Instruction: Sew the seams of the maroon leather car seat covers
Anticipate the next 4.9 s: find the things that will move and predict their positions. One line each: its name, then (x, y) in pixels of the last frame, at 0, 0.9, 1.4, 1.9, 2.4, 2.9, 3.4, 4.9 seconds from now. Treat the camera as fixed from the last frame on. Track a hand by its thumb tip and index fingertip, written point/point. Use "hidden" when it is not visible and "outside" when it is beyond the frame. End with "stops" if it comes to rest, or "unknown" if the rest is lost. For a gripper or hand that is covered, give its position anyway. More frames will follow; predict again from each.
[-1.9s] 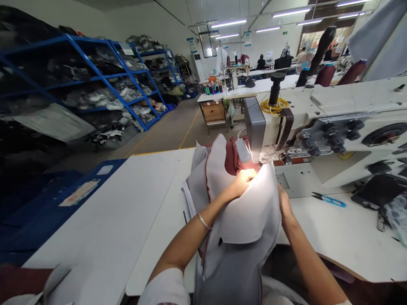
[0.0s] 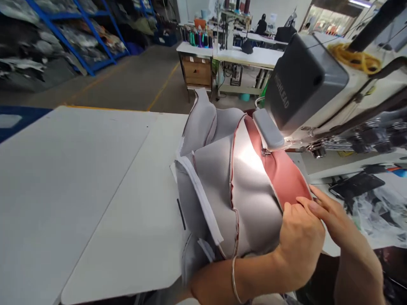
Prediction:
maroon leather seat cover with grey backing: (238, 182) (227, 179) (244, 207) (245, 214) (245, 214) (242, 216) (241, 217) (241, 219)
blue thread snips: (320, 194) (320, 194) (320, 194) (315, 188) (313, 209) (300, 205) (304, 210) (302, 209)
left hand: (306, 215)/(303, 201) (282, 213)/(276, 209) (259, 191)/(256, 182) (262, 192)/(257, 180) (264, 194)/(257, 182) (264, 195)/(258, 183) stops
right hand: (305, 198)/(299, 188) (309, 193)/(305, 184) (313, 199)/(315, 191) (311, 194)/(310, 190) (288, 207)/(291, 198) (281, 202)/(289, 203) (283, 205)/(295, 206) (282, 204)/(291, 206)

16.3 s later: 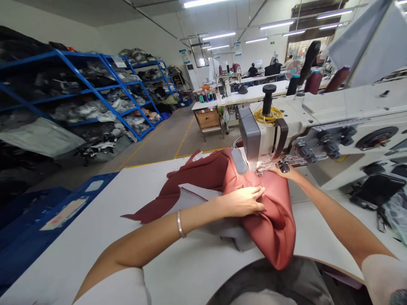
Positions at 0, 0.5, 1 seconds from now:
maroon leather seat cover with grey backing: (237, 191) (234, 190) (229, 185)
left hand: (259, 209)/(263, 210) (256, 200)/(259, 198) (250, 196)/(255, 192)

